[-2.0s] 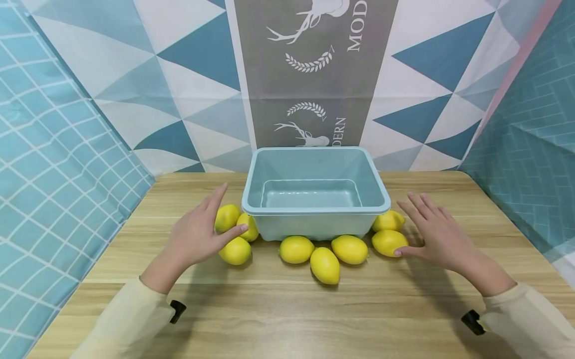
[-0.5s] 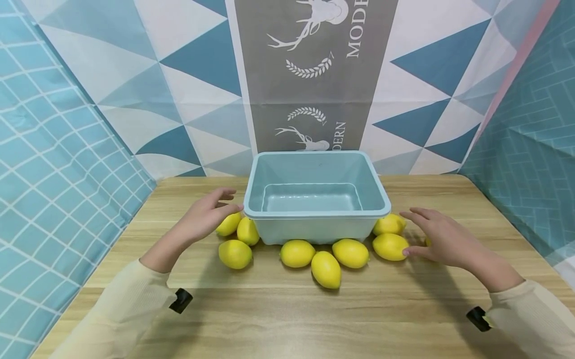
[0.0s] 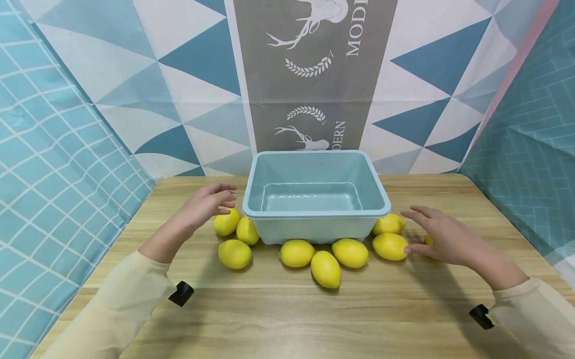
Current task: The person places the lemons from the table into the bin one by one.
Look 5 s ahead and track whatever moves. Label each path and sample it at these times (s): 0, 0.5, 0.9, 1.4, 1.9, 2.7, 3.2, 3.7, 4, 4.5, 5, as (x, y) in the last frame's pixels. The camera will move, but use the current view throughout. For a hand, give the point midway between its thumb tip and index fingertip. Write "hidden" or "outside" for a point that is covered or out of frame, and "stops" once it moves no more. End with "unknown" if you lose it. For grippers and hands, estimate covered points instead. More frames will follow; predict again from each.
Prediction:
left hand: (230, 191) (230, 191) (234, 193) (239, 193) (242, 182) (245, 178) (246, 183) stops

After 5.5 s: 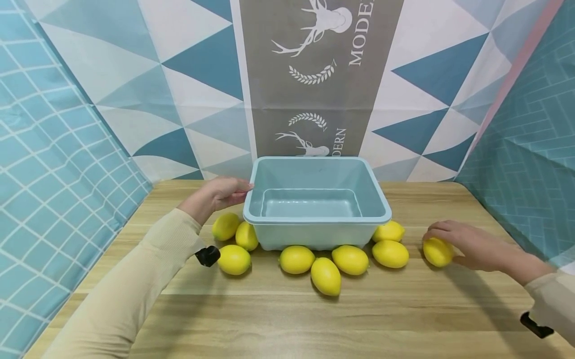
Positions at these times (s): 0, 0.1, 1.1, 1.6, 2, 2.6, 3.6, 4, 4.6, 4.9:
yellow lemon: (438, 251) (438, 252) (435, 252) (435, 253) (435, 253) (437, 250) (435, 232) (434, 222) (431, 207) (430, 201)
right hand: (435, 256) (434, 256) (425, 259) (425, 261) (426, 260) (428, 258) (428, 240) (426, 230) (423, 215) (423, 209)

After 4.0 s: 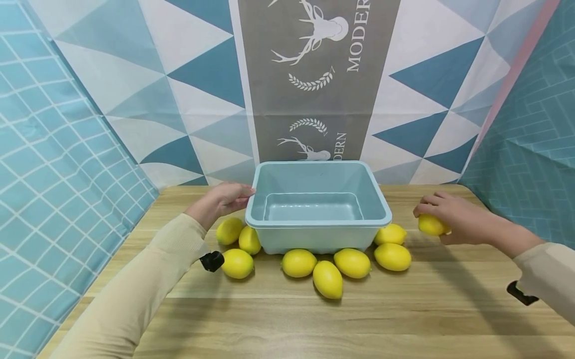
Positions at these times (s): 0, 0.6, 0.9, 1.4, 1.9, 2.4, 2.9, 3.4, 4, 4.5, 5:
yellow lemon: (433, 223) (429, 209) (428, 202) (422, 193) (408, 187) (391, 182) (376, 178) (360, 173) (337, 171) (326, 169) (322, 168)
right hand: (427, 231) (423, 217) (423, 211) (417, 202) (403, 195) (387, 190) (372, 185) (355, 180) (330, 180) (319, 176) (316, 173)

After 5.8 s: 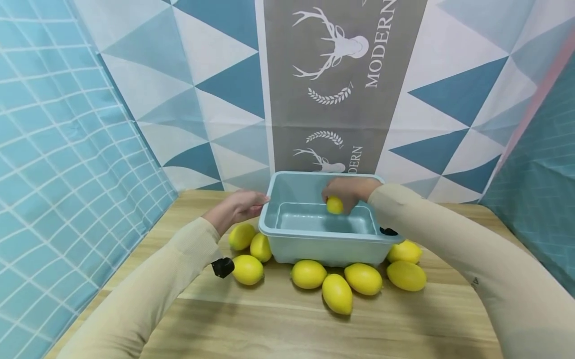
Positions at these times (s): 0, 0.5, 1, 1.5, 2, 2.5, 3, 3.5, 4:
yellow lemon: (336, 204) (338, 213) (338, 219) (347, 220) stops
right hand: (334, 210) (335, 219) (334, 221) (331, 214) (334, 209) (338, 201) (342, 189) (351, 189) (366, 199)

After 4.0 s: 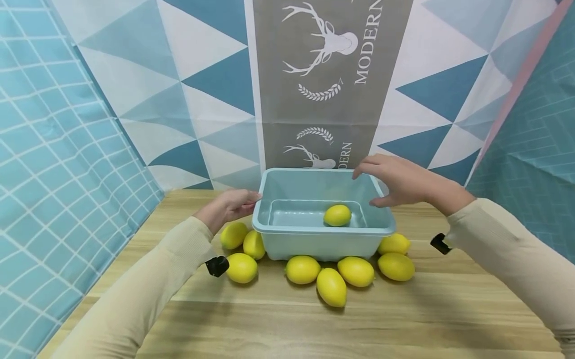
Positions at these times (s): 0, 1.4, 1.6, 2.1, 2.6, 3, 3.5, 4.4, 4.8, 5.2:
yellow lemon: (394, 245) (394, 245) (394, 245) (394, 245) (394, 245) (395, 242) (395, 242) (402, 243) (405, 241) (407, 239)
right hand: (359, 194) (407, 218) (402, 227) (388, 234) (381, 237) (381, 239) (384, 241) (391, 247) (395, 245) (395, 244)

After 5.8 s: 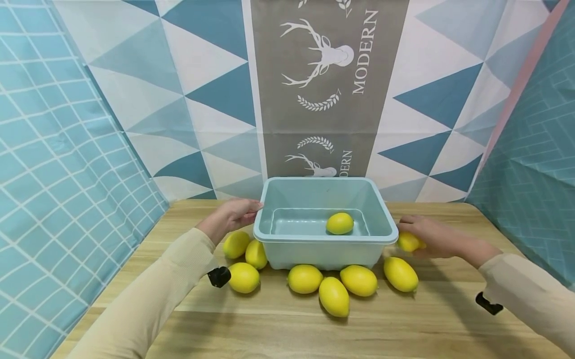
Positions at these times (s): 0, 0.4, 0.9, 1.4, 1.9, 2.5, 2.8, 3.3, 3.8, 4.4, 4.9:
yellow lemon: (411, 240) (410, 236) (411, 232) (412, 223) (412, 220) (412, 216) (413, 213) (413, 210) (413, 206) (409, 202) (401, 201)
right hand: (400, 246) (399, 242) (401, 239) (405, 234) (405, 230) (406, 224) (407, 223) (406, 220) (407, 215) (402, 211) (395, 210)

